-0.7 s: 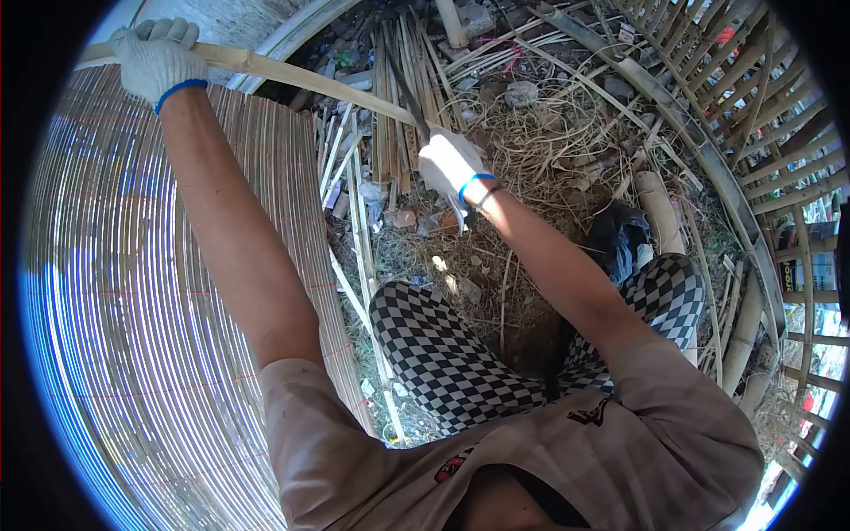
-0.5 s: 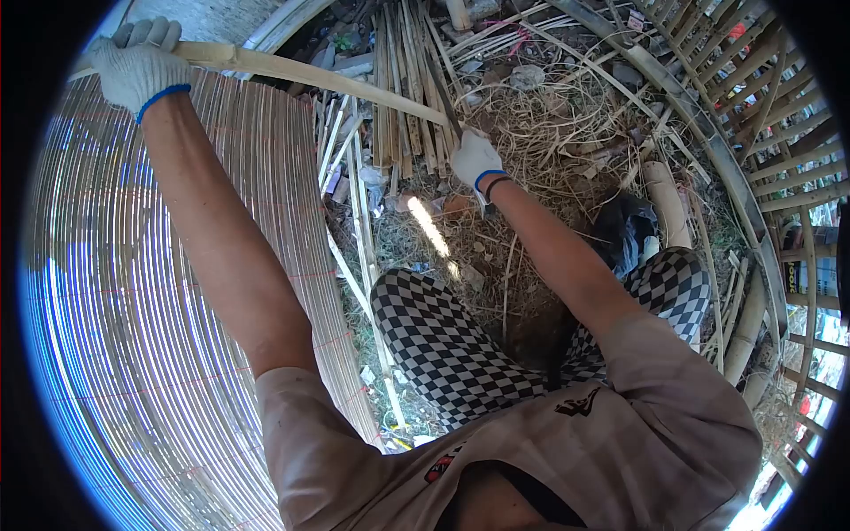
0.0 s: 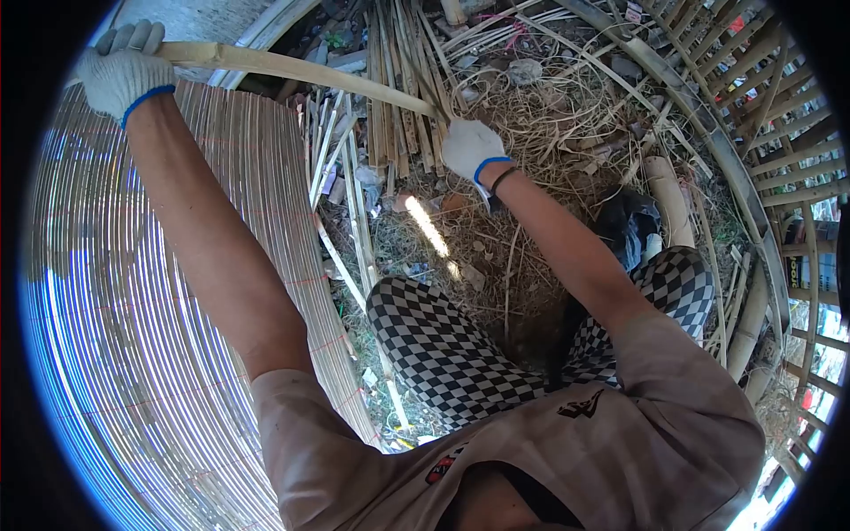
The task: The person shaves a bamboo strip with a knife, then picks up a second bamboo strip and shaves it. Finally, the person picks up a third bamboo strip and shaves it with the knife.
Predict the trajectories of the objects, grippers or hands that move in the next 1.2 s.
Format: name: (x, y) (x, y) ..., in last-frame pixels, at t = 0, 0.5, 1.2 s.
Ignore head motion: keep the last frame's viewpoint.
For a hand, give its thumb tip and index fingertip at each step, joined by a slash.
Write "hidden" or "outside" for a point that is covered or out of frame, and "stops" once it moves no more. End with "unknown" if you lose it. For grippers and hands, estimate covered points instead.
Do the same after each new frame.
long pale bamboo strip: (259, 62) (276, 51) (269, 45)
long dark knife: (437, 104) (421, 106) (475, 111)
right hand: (449, 139)/(453, 131) (454, 145)/(461, 149) (490, 150)/(495, 152)

